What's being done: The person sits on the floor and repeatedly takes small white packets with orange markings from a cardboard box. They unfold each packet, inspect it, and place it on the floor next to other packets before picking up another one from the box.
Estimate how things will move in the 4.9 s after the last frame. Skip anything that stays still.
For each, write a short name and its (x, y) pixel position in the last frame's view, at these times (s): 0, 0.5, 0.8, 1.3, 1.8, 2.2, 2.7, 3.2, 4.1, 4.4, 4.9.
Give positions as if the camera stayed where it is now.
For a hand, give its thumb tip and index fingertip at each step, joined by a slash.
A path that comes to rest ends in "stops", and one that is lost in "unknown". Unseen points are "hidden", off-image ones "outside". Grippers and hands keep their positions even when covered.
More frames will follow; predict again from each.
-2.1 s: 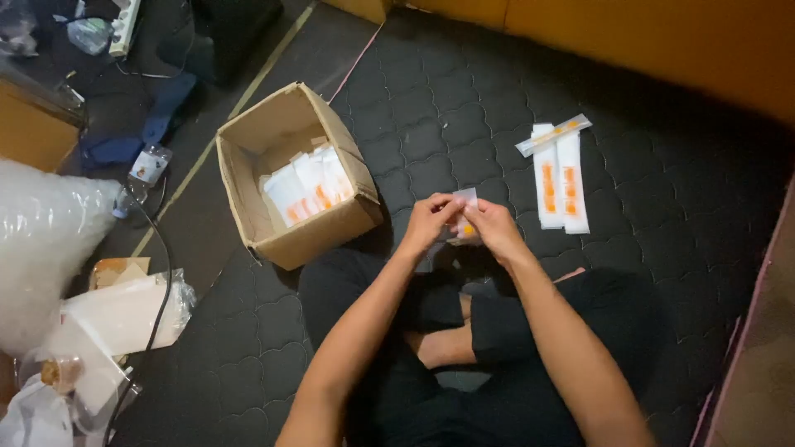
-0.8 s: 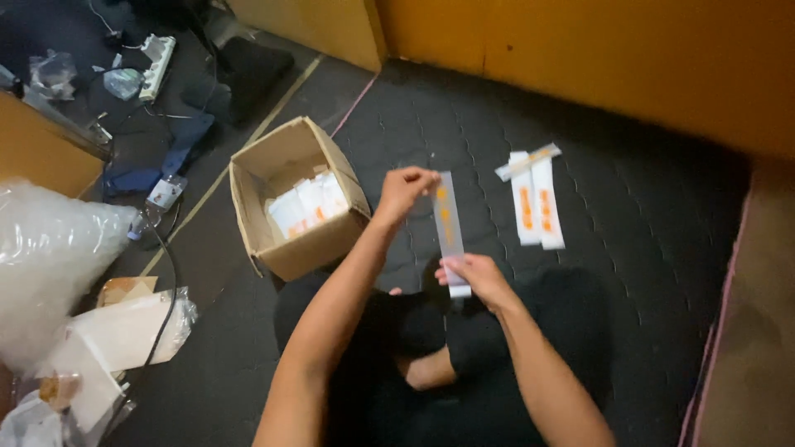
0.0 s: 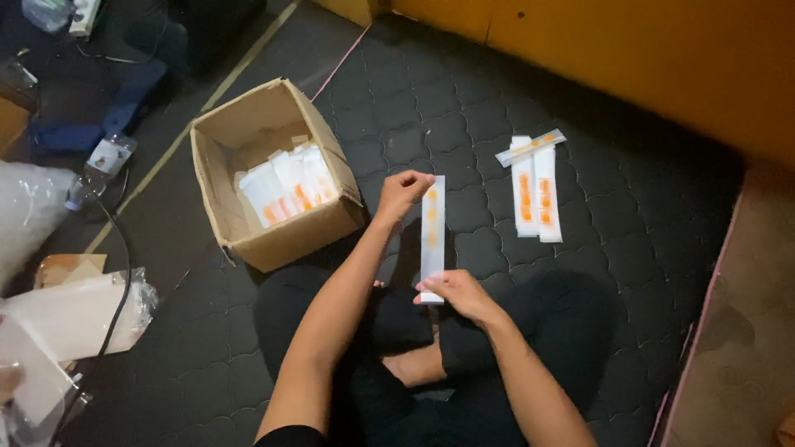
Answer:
translucent plastic packet with orange print: (432, 238) (433, 238) (432, 238) (457, 208) (466, 221) (456, 201) (449, 207) (448, 206) (450, 207) (460, 210) (451, 241)
left hand: (434, 180)/(432, 182) (434, 179)/(433, 179) (431, 178)/(430, 180) (399, 194)/(401, 189) (430, 227)/(428, 224) (401, 210)/(401, 210) (393, 215)/(392, 219) (393, 215)/(395, 217) (394, 216)/(396, 218) (413, 239)/(413, 241) (444, 207)/(445, 205)
right hand: (421, 283)/(415, 291) (422, 281)/(416, 291) (423, 279)/(416, 290) (504, 227)/(504, 233) (434, 212)/(430, 225) (486, 184)/(478, 205) (505, 187)/(490, 199) (506, 187)/(497, 195) (504, 191)/(495, 198) (493, 180)/(493, 181) (438, 213)/(433, 213)

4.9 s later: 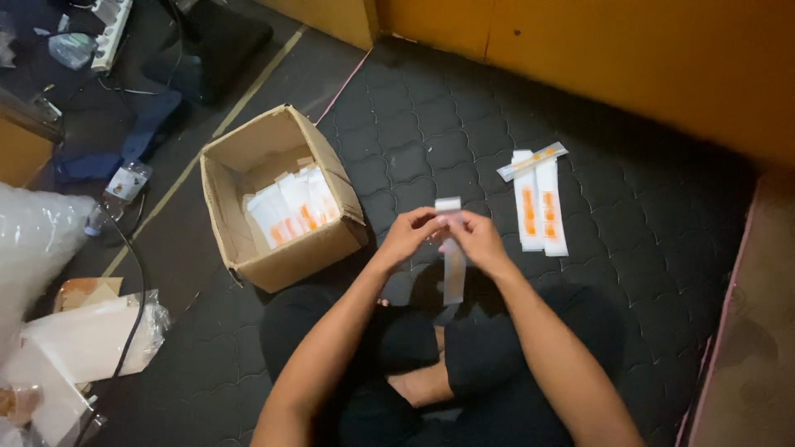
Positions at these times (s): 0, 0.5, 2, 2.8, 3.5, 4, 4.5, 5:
translucent plastic packet with orange print: (453, 253) (449, 233) (428, 232) (426, 234) (438, 227) (448, 231) stops
left hand: (446, 220)/(447, 218) (447, 187)/(434, 207) (424, 173)/(420, 185) (418, 181)/(416, 187) (462, 238)/(454, 240) (416, 232)/(416, 236) (408, 232)/(409, 244) (407, 232)/(407, 240)
right hand: (439, 226)/(435, 226) (445, 230)/(439, 239) (429, 274)/(423, 285) (428, 274)/(423, 284) (455, 254)/(448, 255) (502, 231)/(498, 238) stops

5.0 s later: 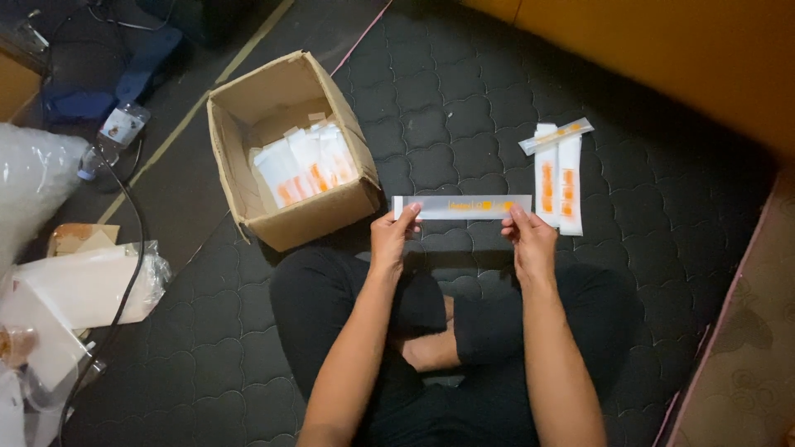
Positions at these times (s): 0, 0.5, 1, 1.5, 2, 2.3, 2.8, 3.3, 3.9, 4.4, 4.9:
translucent plastic packet with orange print: (462, 207) (464, 209) (469, 208) (478, 223) (463, 218) (458, 206) (454, 212) (451, 212) (455, 216) (448, 217) (464, 215)
left hand: (419, 205)/(418, 213) (420, 208)/(419, 213) (427, 212)/(425, 221) (474, 229)/(467, 213) (456, 161)/(456, 163) (450, 148)/(451, 151) (444, 158)/(445, 156) (443, 160)/(445, 153) (455, 161)/(449, 151) (443, 158)/(441, 159) (470, 178)/(472, 179)
right hand: (516, 206)/(510, 215) (517, 207)/(513, 215) (524, 203)/(519, 211) (488, 177)/(483, 184) (461, 216)/(459, 212) (464, 249)/(461, 244) (456, 252)/(457, 250) (458, 252)/(460, 249) (460, 250)/(466, 251) (454, 250)/(457, 257) (464, 197)/(455, 196)

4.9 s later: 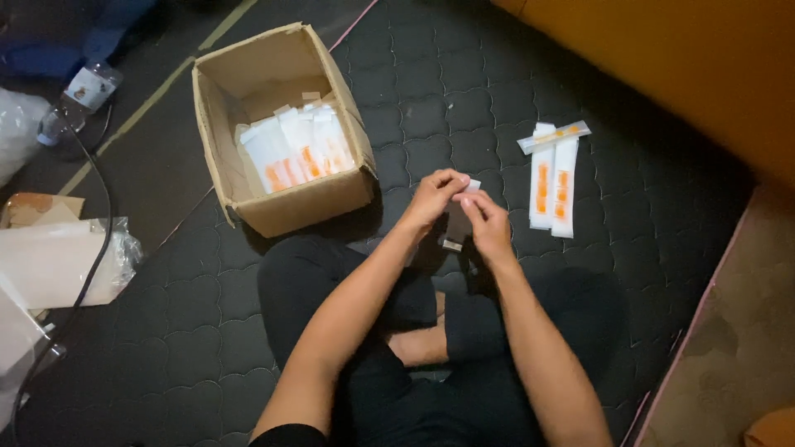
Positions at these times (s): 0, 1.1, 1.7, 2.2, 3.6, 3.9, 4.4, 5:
translucent plastic packet with orange print: (460, 217) (445, 218) (447, 219) (458, 211) (473, 195) (468, 202) stops
left hand: (467, 180)/(469, 181) (443, 155)/(444, 158) (442, 157)/(443, 159) (438, 160)/(435, 158) (409, 197)/(406, 203) (403, 198)/(400, 204) (404, 200)/(401, 206) (404, 205)/(400, 211)
right hand: (462, 200)/(452, 198) (457, 268)/(443, 268) (459, 269)/(445, 270) (485, 252)/(473, 253) (536, 198)/(515, 173) (547, 213)/(523, 184) (543, 216)/(522, 187) (522, 212)/(521, 188)

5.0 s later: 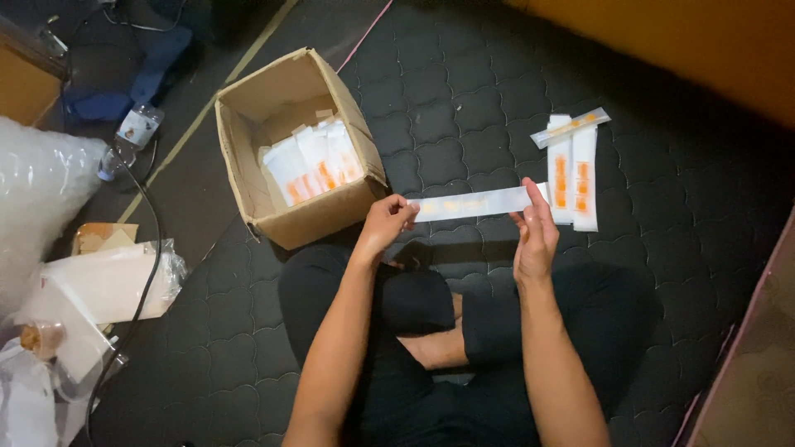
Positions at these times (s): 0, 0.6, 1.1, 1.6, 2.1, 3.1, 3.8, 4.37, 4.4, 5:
translucent plastic packet with orange print: (477, 204) (481, 209) (472, 228) (462, 211) (461, 210) (462, 210) (473, 195) (468, 192) (466, 191) (453, 208)
left hand: (416, 207)/(413, 213) (449, 205)/(446, 192) (469, 187)/(472, 185) (453, 151)/(456, 156) (450, 152)/(454, 152) (450, 152)/(454, 153) (427, 155)/(428, 153) (409, 205)/(412, 201) (408, 205)/(412, 201) (405, 214)/(410, 212)
right hand: (531, 207)/(531, 182) (487, 197)/(468, 193) (483, 198)/(458, 205) (483, 244)/(453, 246) (484, 272)/(456, 278) (484, 270)/(458, 277) (535, 237)/(512, 237) (508, 201)/(501, 183) (495, 206)/(491, 187) (437, 210)/(429, 184)

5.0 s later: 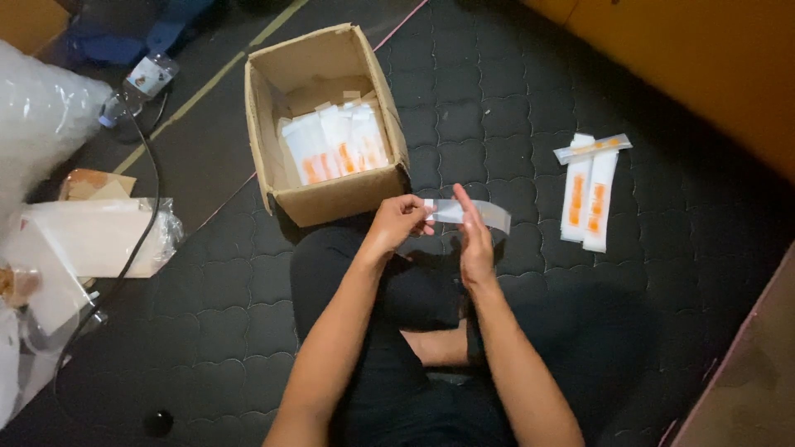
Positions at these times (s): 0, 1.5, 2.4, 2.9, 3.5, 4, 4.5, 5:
translucent plastic packet with orange print: (478, 212) (478, 213) (492, 229) (503, 234) (498, 218) (486, 223) stops
left hand: (427, 212)/(431, 211) (417, 210)/(417, 213) (461, 281)/(460, 275) (478, 180)/(480, 176) (495, 163)/(497, 165) (485, 161)/(486, 162) (483, 164)/(486, 159) (469, 172)/(487, 170)
right hand: (467, 211)/(459, 185) (551, 214)/(536, 191) (537, 164)/(502, 164) (510, 185)/(487, 209) (518, 206)/(486, 210) (493, 284)/(465, 270) stops

